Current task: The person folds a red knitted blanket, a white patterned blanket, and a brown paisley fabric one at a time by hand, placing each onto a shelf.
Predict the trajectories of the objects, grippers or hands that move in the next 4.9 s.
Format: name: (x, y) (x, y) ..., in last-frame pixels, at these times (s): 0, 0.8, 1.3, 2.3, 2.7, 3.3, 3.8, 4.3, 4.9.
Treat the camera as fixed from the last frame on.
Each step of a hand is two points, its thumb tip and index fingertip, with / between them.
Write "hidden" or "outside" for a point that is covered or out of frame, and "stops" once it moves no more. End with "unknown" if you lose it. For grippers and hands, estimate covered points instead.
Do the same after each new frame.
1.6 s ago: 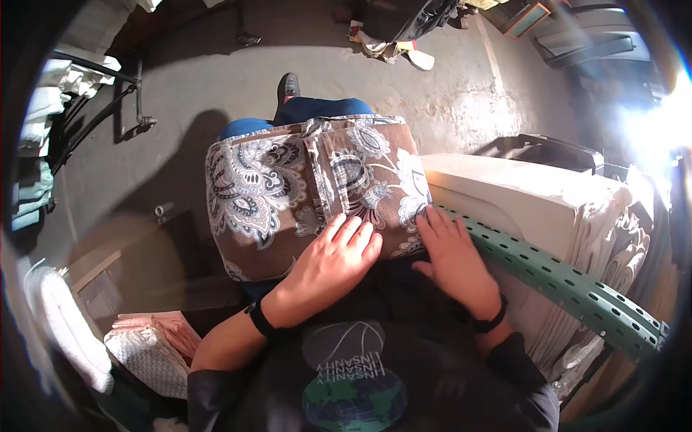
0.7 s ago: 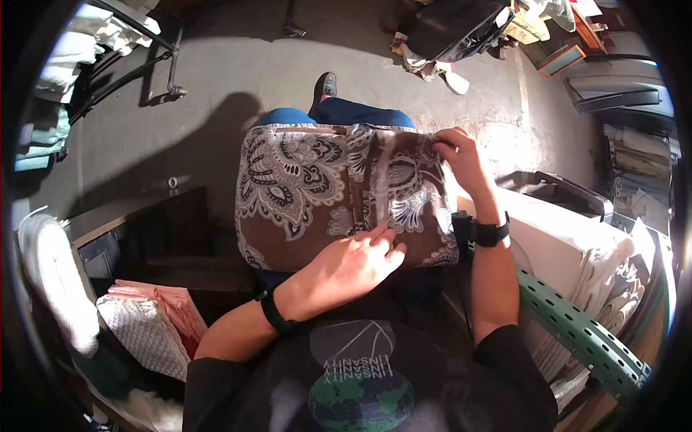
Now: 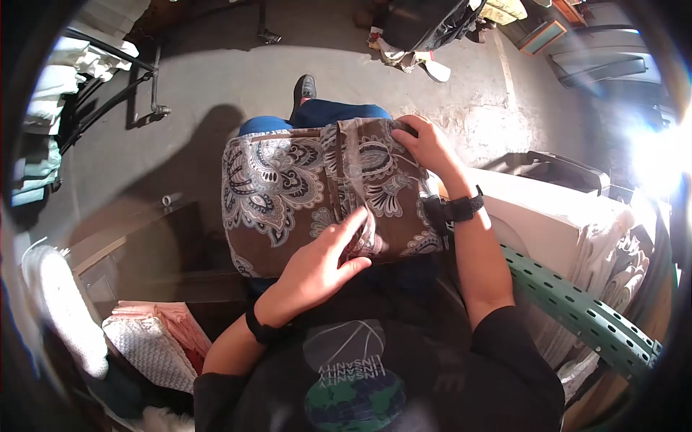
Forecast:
brown paisley fabric: (330, 194) (330, 196) (314, 197) (307, 197) (293, 199) (344, 192) (348, 192) stops
left hand: (366, 262)/(360, 211) (369, 259)/(378, 238) (225, 225)/(217, 211) (212, 235)/(216, 229) (188, 227)/(180, 209) (298, 276)/(299, 235) (270, 267)/(281, 239) (276, 267)/(282, 242) (356, 287)/(364, 237)
right hand: (395, 133)/(397, 123) (399, 164)/(408, 130) (381, 208)/(380, 170) (380, 205)/(383, 168) (380, 205)/(384, 168) (372, 220)/(380, 177) (340, 264)/(338, 252) (353, 269)/(340, 250) (428, 238)/(443, 212)

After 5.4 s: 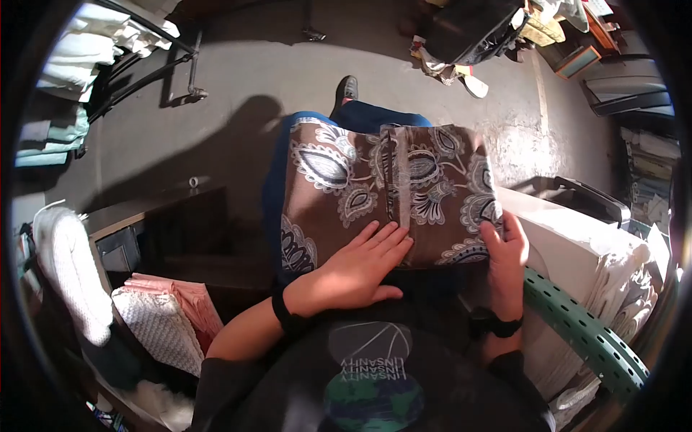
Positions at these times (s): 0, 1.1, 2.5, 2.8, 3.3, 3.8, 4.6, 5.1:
brown paisley fabric: (389, 194) (338, 190) (332, 191) (334, 190) (333, 194) (311, 216) (339, 248) (323, 236)
left hand: (396, 289)/(410, 238) (313, 224)/(315, 211) (315, 249)/(294, 218) (310, 249)/(281, 221) (317, 236)/(296, 207) (266, 249)/(253, 231) (308, 292)/(308, 259) (268, 280)/(263, 243)
right hand: (483, 223)/(485, 210) (366, 272)/(351, 231) (370, 275)/(351, 228) (388, 209)/(395, 184) (384, 188)/(365, 194) (348, 189)/(335, 183) (385, 218)/(328, 176) (395, 226)/(362, 195)

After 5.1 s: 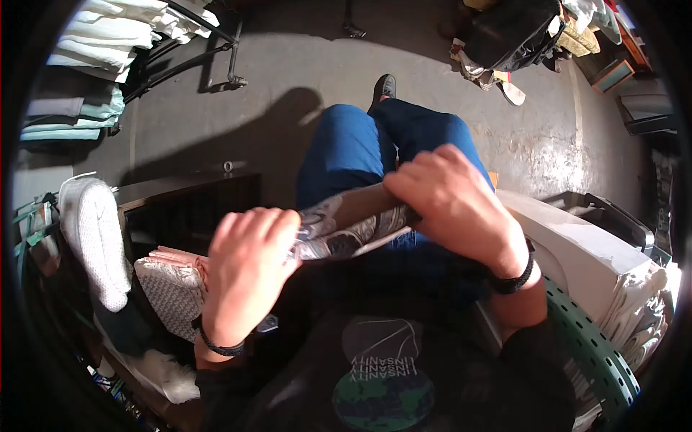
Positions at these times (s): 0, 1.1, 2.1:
brown paisley fabric: (351, 221) (348, 193) (281, 207)
left hand: (293, 260)/(292, 222) (299, 188)/(277, 160) (254, 260)/(244, 224)
right hand: (423, 219)/(393, 185) (389, 244)/(379, 218) (409, 146)/(395, 146)

